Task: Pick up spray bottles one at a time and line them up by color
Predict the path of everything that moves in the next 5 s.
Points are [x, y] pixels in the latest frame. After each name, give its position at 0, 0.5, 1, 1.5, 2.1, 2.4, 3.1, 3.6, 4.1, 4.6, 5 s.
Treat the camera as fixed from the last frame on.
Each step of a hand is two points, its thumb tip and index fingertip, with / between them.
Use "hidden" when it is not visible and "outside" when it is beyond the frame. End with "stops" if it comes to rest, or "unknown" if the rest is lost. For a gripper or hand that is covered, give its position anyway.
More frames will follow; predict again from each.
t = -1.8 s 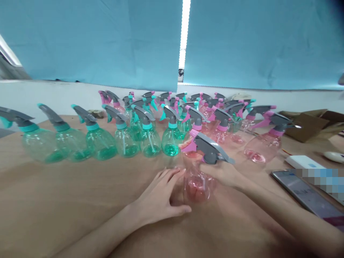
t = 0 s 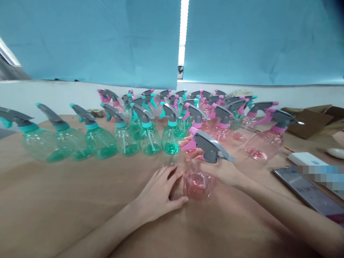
right hand: [197, 162]/[188, 151] [198, 163]/[193, 160] [200, 164]/[190, 154] [201, 161]/[199, 158] [200, 164]/[187, 143] [195, 161]/[185, 150] [196, 164]/[191, 158] [194, 163]/[194, 160] [199, 164]/[196, 159] stops

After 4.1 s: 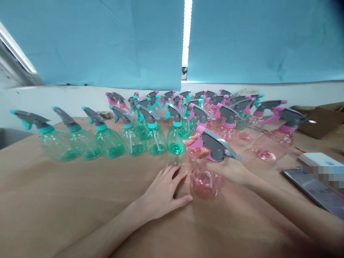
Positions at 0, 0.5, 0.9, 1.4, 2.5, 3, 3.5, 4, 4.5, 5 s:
right hand: [205, 163]/[202, 158] [206, 161]/[203, 160] [203, 160]/[203, 160] [203, 159]/[204, 160] [203, 160]/[207, 162] [204, 162]/[204, 165] [207, 163]/[206, 163] [204, 162]/[209, 169] [206, 163]/[213, 170] [206, 163]/[213, 167]

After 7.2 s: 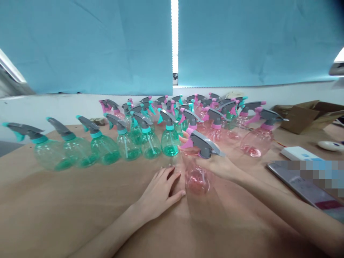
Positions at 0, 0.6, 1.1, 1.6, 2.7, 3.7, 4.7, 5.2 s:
pink spray bottle with gray head: [199, 166] [203, 164] [239, 155] [236, 136] stops
pink spray bottle with gray head: [260, 136] [260, 136] [260, 136] [260, 136] [258, 132] [196, 165] [164, 166] [168, 166]
left hand: [183, 192]/[182, 174] [184, 190]/[182, 173] [200, 190]/[198, 176] [223, 182]/[223, 171] [236, 172]/[236, 163] [204, 187]/[189, 154] [157, 193]/[155, 164] [160, 199]/[158, 169]
right hand: [192, 160]/[181, 136] [193, 167]/[196, 144] [239, 155]/[240, 147] [238, 135]/[242, 129] [265, 121]/[269, 120] [197, 154]/[199, 149] [150, 157]/[143, 154] [159, 156]/[156, 158]

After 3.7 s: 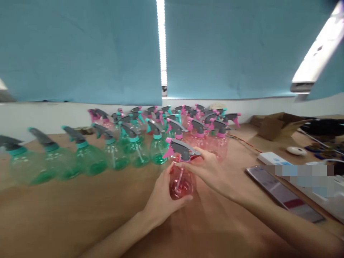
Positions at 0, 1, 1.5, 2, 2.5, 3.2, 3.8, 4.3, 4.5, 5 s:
pink spray bottle with gray head: [182, 173] [149, 176] [151, 176] [153, 175] [153, 176] [151, 176] [153, 176] stops
left hand: [188, 195]/[175, 163] [143, 204]/[142, 174] [146, 211]/[145, 179] [147, 210]/[147, 181] [147, 208]/[147, 182] [147, 207]/[146, 183] stops
right hand: [180, 163]/[182, 158] [137, 167]/[129, 165] [145, 166]/[142, 168] [145, 167]/[136, 161] [141, 167]/[137, 165] [143, 168]/[132, 160] [147, 169]/[134, 160] unknown

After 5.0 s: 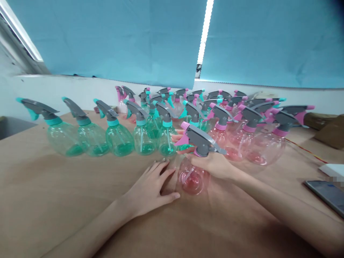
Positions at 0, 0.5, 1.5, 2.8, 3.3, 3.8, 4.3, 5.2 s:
right hand: [187, 155]/[178, 151] [188, 154]/[180, 155] [189, 156]/[178, 150] [189, 154]/[185, 154] [188, 154]/[185, 155] [189, 155]/[186, 155] [190, 155]/[186, 157] [187, 154]/[178, 147]

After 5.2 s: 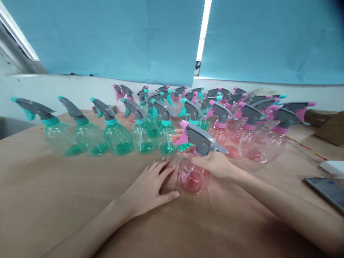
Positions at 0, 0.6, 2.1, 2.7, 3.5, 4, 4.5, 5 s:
pink spray bottle with gray head: [196, 165] [196, 165] [195, 166] [196, 166] [276, 184] [313, 171] [320, 140] [304, 139]
left hand: [179, 195]/[175, 169] [178, 194]/[174, 168] [179, 194]/[177, 164] [179, 193]/[177, 165] [207, 210]/[204, 182] [253, 202]/[246, 177] [281, 196]/[271, 174] [283, 195]/[274, 174]
right hand: [186, 153]/[176, 145] [187, 153]/[176, 137] [189, 155]/[175, 143] [183, 171]/[183, 154] [270, 199]/[270, 177] [308, 183]/[302, 161] [315, 141]/[317, 130] [294, 142]/[297, 128]

